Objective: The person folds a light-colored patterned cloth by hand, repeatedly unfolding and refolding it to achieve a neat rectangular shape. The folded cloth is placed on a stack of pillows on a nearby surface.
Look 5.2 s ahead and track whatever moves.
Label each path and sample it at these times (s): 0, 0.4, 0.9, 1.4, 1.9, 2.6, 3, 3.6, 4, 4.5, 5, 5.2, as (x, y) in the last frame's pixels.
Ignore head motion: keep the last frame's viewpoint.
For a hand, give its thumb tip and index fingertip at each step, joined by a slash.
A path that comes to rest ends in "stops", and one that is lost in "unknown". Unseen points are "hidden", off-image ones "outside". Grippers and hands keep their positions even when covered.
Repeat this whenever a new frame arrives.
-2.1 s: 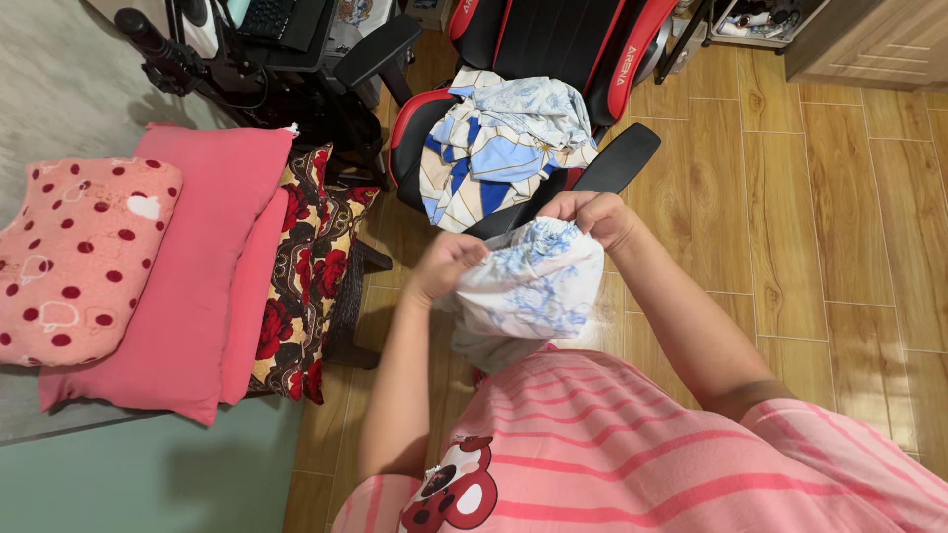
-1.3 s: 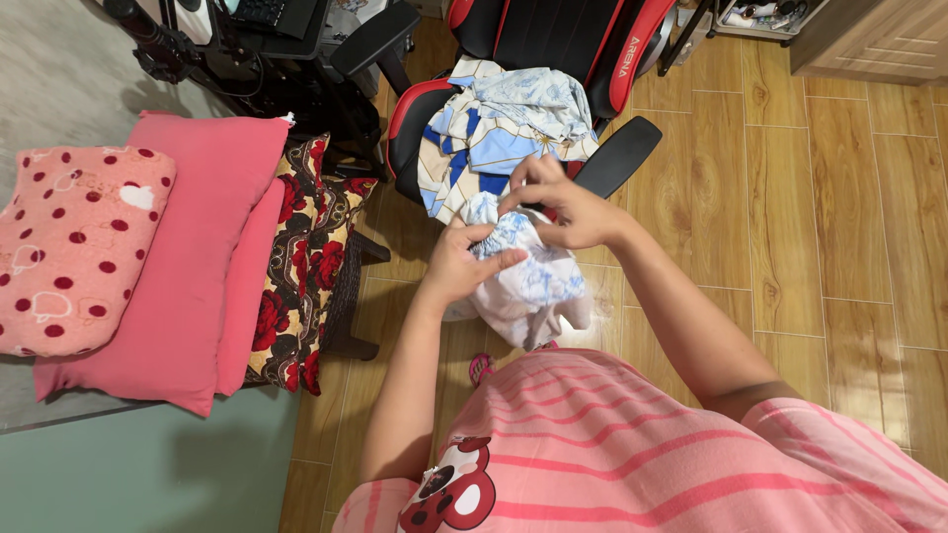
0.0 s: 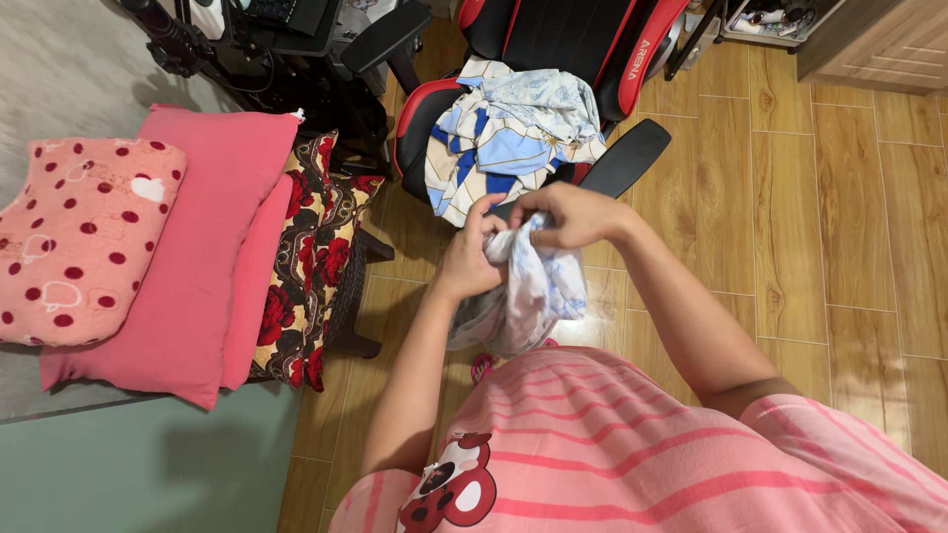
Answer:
white cloth with blue floral pattern: (527, 289) (544, 268) (555, 220) (540, 214) (455, 216) (468, 264) (505, 212) (550, 241) (599, 213) (528, 243) (503, 256) (520, 246)
left hand: (524, 265)/(499, 191) (511, 255)/(516, 232) (417, 304)/(411, 287) (372, 273)/(355, 271) (236, 199)/(199, 186) (469, 172)/(469, 108) (459, 244)/(453, 227) (464, 253)/(461, 243) (446, 257)/(422, 253) (453, 215)/(443, 204) (485, 246)/(473, 225) (449, 278)/(432, 261)
right hand: (538, 242)/(517, 227) (554, 209)/(546, 203) (698, 84)/(688, 90) (710, 84)/(722, 79) (672, 107)/(672, 98) (477, 177)/(466, 155) (557, 84)/(551, 74) (594, 88)/(586, 75) (867, 13)/(858, 28) (574, 141)/(570, 123) (534, 202)/(525, 196) (574, 173)/(564, 165)

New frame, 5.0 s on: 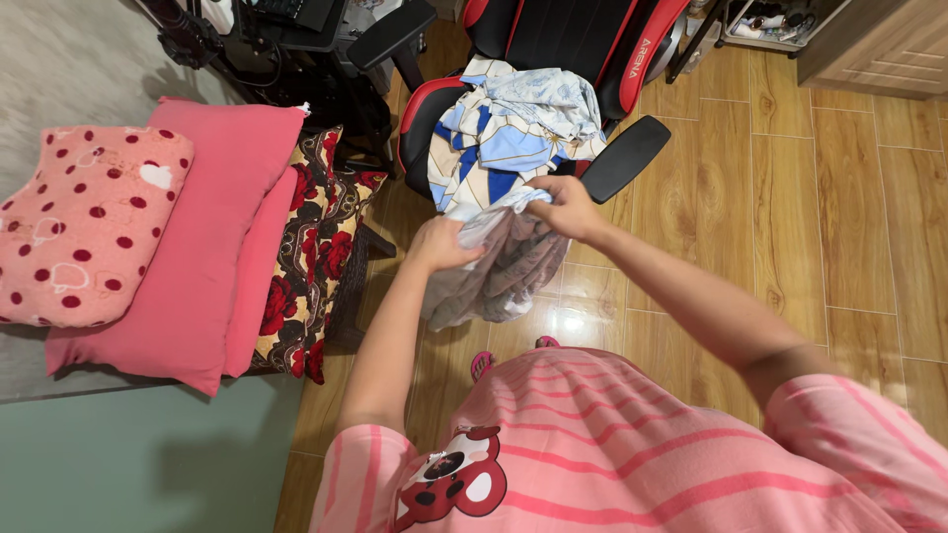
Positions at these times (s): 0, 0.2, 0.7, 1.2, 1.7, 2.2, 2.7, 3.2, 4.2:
white cloth with blue floral pattern: (501, 259) (517, 250) (551, 216) (587, 194) (577, 227) (615, 216) (607, 192) (546, 195) (571, 220)
left hand: (483, 249)/(470, 230) (447, 283)/(430, 266) (393, 287)/(383, 279) (413, 263)/(417, 264) (506, 253)/(459, 216) (439, 262)/(473, 281) (446, 254)/(467, 251) (299, 195)/(330, 176) (534, 215)/(524, 166)
right hand: (530, 206)/(522, 200) (570, 177)/(560, 169) (694, 99)/(689, 93) (704, 108)/(676, 91) (716, 115)/(667, 114) (852, 74)/(825, 82) (814, 78)/(795, 69) (765, 92)/(742, 74) (598, 152)/(579, 143)

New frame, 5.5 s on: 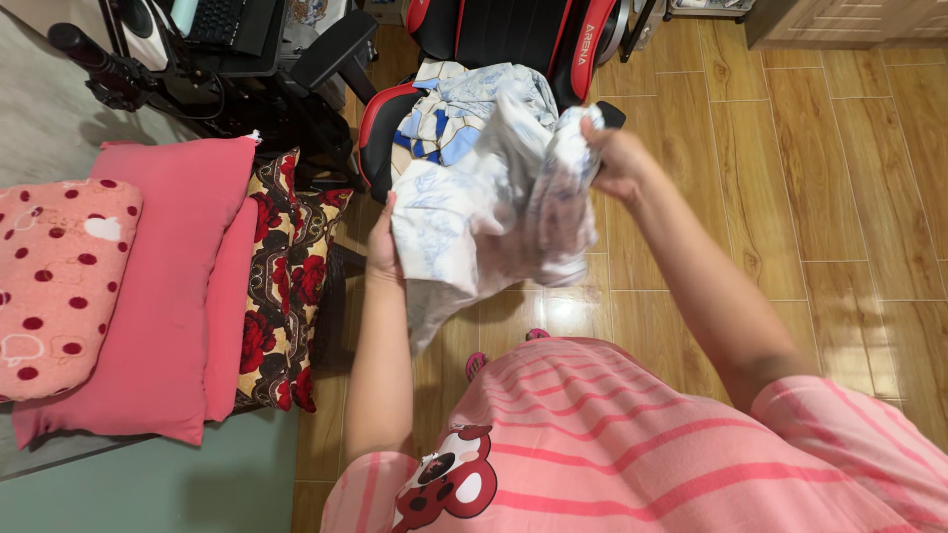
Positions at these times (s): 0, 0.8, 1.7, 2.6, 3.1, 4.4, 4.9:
white cloth with blue floral pattern: (492, 207) (518, 211) (540, 222) (506, 219) (506, 232) (528, 203) (501, 221)
left hand: (391, 194)/(425, 185) (419, 203)/(455, 181) (476, 235)/(515, 207) (470, 195)/(472, 189) (484, 195)/(472, 157) (432, 268)/(424, 260) (379, 235)/(361, 221)
right hand: (584, 117)/(568, 127) (606, 164)/(577, 150) (594, 187)/(569, 173) (535, 170)/(538, 170) (524, 176)/(514, 175) (592, 106)/(594, 87) (629, 126)/(639, 102)

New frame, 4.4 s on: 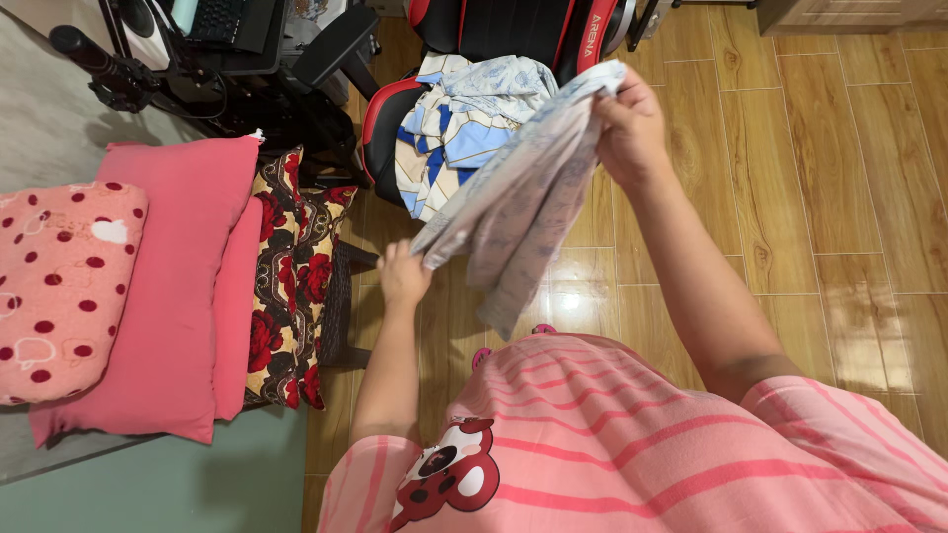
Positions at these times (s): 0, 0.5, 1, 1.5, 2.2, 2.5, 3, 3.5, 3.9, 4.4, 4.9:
white cloth with blue floral pattern: (526, 200) (499, 217) (486, 211) (492, 204) (486, 215) (479, 219) (485, 255) (507, 235) (466, 214) (513, 213) (507, 212)
left hand: (428, 263)/(420, 255) (374, 229)/(356, 214) (330, 228)/(329, 224) (335, 236)/(330, 234) (315, 213)/(318, 204) (307, 215)/(304, 192) (455, 188)/(436, 146) (463, 224)/(460, 227) (350, 221)/(349, 216) (369, 258)/(361, 245) (367, 245)/(341, 218)
right hand: (592, 102)/(595, 83) (630, 123)/(641, 98) (633, 104)/(638, 90) (657, 94)/(671, 76) (665, 109)/(662, 97) (658, 119)/(655, 110) (487, 219)/(477, 180) (539, 131)/(532, 137) (619, 78)/(619, 90) (645, 82)/(636, 71) (651, 111)/(650, 81)

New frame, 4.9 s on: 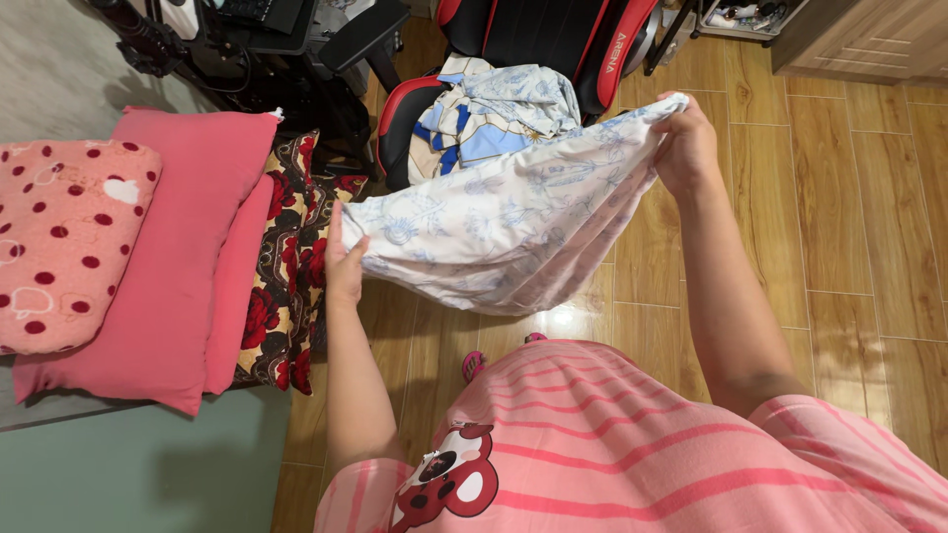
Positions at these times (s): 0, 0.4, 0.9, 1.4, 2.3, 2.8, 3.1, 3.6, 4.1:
white cloth with blue floral pattern: (511, 215) (477, 221) (456, 237) (462, 269) (395, 270) (391, 231) (404, 224) (426, 214) (430, 212)
left hand: (367, 238)/(341, 209) (302, 226)/(263, 220) (520, 211)/(460, 151) (441, 216)/(456, 202) (252, 222)/(248, 211) (243, 237)/(222, 218) (226, 243)/(196, 250) (288, 205)/(261, 193) (301, 209)/(279, 184)
right hand: (661, 124)/(662, 96) (602, 146)/(611, 142) (470, 182)/(482, 179) (477, 225)/(446, 185) (510, 224)/(510, 218) (531, 141)/(531, 127) (518, 127)/(531, 109) (532, 96)/(559, 90) (522, 90)/(536, 99)

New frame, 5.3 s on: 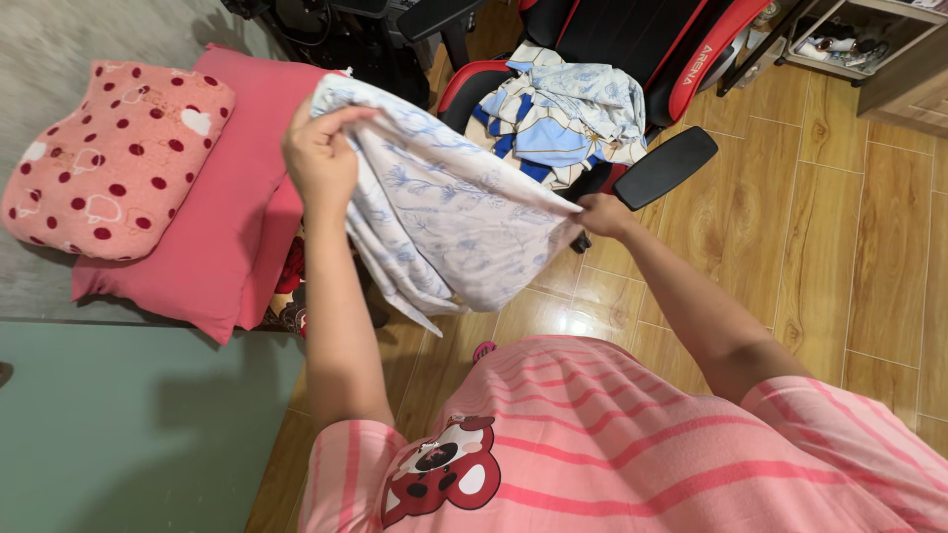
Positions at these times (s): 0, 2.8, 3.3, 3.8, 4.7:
white cloth with blue floral pattern: (444, 207) (552, 186) (629, 190) (567, 184) (581, 231)
left hand: (344, 138)/(371, 112) (420, 268)/(406, 246) (546, 354)/(541, 344) (373, 243)/(359, 225) (332, 230)/(340, 221)

